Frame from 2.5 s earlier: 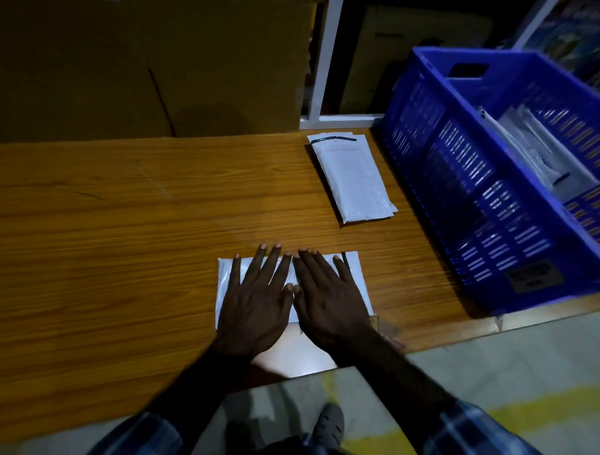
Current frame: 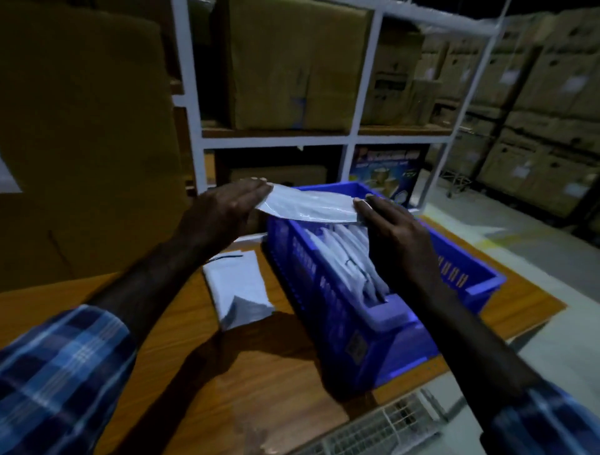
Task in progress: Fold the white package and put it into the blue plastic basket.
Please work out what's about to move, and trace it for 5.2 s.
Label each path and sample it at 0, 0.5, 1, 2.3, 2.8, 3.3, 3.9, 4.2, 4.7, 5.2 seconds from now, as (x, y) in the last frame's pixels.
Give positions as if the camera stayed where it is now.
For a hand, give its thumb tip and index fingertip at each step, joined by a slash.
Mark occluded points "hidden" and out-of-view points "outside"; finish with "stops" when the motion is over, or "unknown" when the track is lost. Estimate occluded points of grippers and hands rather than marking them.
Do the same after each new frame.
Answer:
white plastic mailer package: (311, 205) (404, 199) (399, 215) (366, 266) (376, 255) (375, 254) (385, 247) (385, 247) (385, 247) hidden
left hand: (251, 202)/(268, 182) (359, 177)/(372, 170) (369, 191)/(381, 191) unknown
right hand: (376, 226)/(363, 202) (444, 236)/(434, 216) (426, 235)/(427, 230) (372, 287)/(379, 290) (390, 270)/(390, 271) (385, 279)/(385, 283) (402, 232)/(410, 242) (396, 208)/(412, 222) (271, 237)/(280, 241) (214, 299)/(240, 291)

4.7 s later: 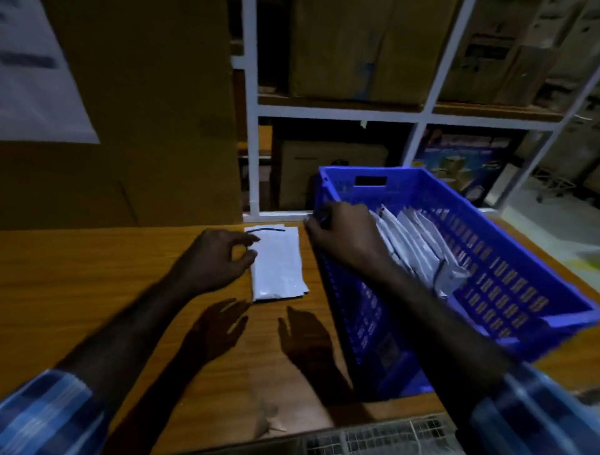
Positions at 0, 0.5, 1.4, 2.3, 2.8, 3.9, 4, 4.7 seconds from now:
white plastic mailer package: (277, 263) (268, 254) (191, 279) (215, 344) (221, 343) stops
left hand: (255, 252)/(259, 239) (156, 333)/(164, 311) (130, 320)/(119, 285) (152, 350)/(162, 320) (165, 345)/(180, 317) (186, 333)/(203, 317) (186, 332)/(203, 315) (202, 336)/(214, 320)
right hand: (307, 216)/(317, 221) (248, 269)/(274, 265) (223, 293)/(217, 279) (177, 356)/(186, 323) (182, 352)/(195, 323) (202, 350)/(214, 325) (202, 348)/(215, 323) (217, 363)/(235, 331)

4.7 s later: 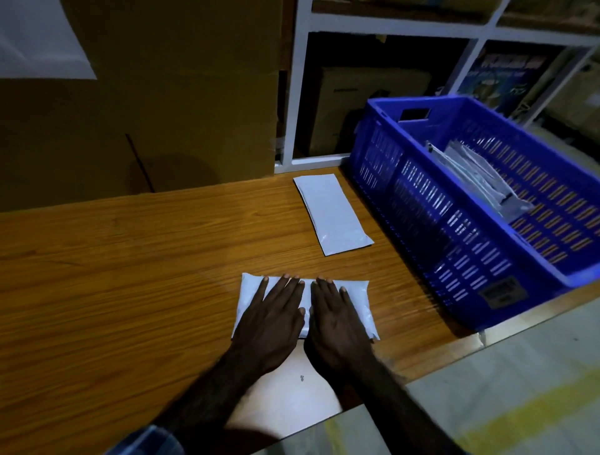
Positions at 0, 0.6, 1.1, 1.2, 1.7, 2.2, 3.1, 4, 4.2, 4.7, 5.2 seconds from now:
left hand: (300, 306)/(297, 287) (309, 306)/(305, 289) (322, 311)/(319, 289) (321, 310)/(318, 287) (292, 306)/(286, 286) (293, 301)/(288, 287) (289, 296)/(282, 266) (272, 298)/(265, 268) (270, 297)/(258, 262) (298, 305)/(293, 283) (270, 287)/(262, 275)
right hand: (315, 329)/(318, 294) (330, 306)/(334, 283) (336, 305)/(341, 282) (338, 306)/(342, 282) (313, 299)/(317, 279) (307, 311)/(310, 285) (344, 301)/(356, 274) (345, 303)/(354, 275) (346, 302)/(359, 278) (321, 309)/(327, 286) (339, 302)/(343, 284)

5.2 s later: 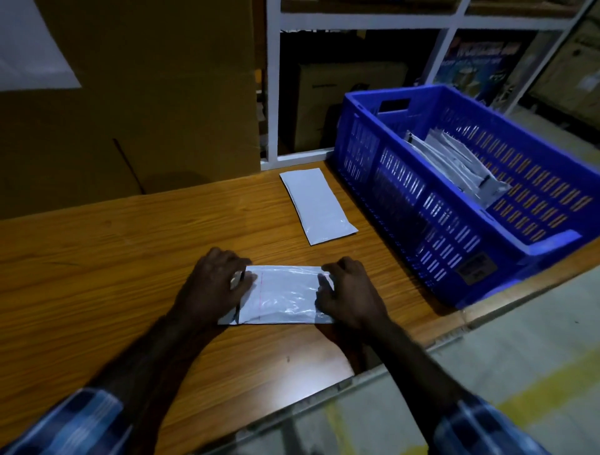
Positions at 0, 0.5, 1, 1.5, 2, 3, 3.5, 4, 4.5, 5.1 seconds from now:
white plastic mailer package: (283, 295) (283, 298) (269, 296) (278, 312) (281, 314) (276, 313) stops
left hand: (254, 274)/(248, 265) (266, 299)/(257, 269) (231, 321)/(237, 301) (219, 326)/(223, 288) (214, 342)/(222, 298) (243, 321)/(233, 284) (255, 322)/(250, 292) (270, 312)/(264, 286) (274, 310)/(268, 288) (299, 308)/(295, 285)
right hand: (322, 287)/(326, 270) (314, 295)/(314, 268) (316, 312)/(311, 298) (248, 329)/(242, 288) (247, 321)/(237, 291) (256, 314)/(254, 285) (269, 318)/(269, 287) (284, 307)/(284, 278) (287, 307)/(289, 280) (312, 293)/(315, 273)

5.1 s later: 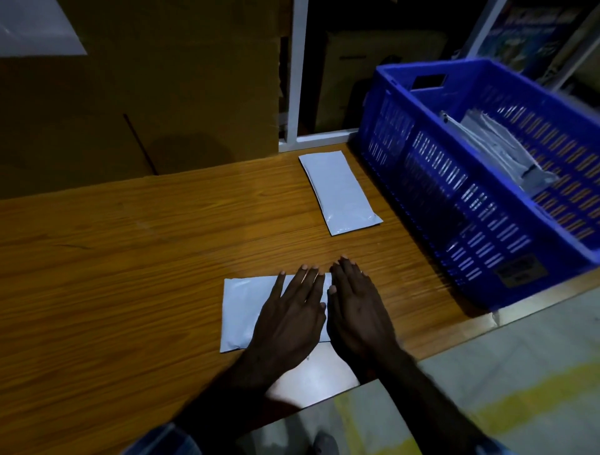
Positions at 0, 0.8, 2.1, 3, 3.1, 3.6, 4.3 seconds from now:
white plastic mailer package: (295, 311) (275, 291) stops
left hand: (320, 304)/(315, 278) (280, 279)/(278, 257) (254, 285)/(254, 263) (287, 278)/(282, 245) (301, 280)/(296, 256) (259, 279)/(253, 253) (248, 278)/(243, 245)
right hand: (334, 288)/(337, 266) (296, 274)/(301, 253) (265, 284)/(269, 260) (322, 276)/(335, 248) (322, 276)/(336, 250) (292, 273)/(299, 242) (311, 275)/(320, 246)

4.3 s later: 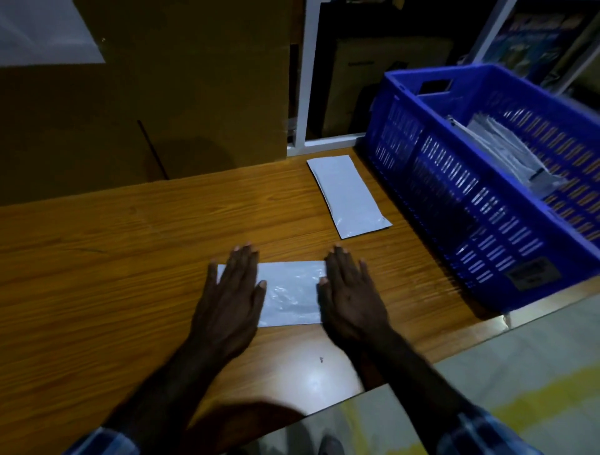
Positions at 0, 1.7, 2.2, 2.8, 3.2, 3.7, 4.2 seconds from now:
white plastic mailer package: (290, 294) (276, 267) (379, 219) outside outside (581, 109) (540, 133)
left hand: (262, 281)/(255, 249) (221, 279)/(242, 255) unknown
right hand: (324, 278)/(331, 249) (312, 298)/(307, 264) unknown

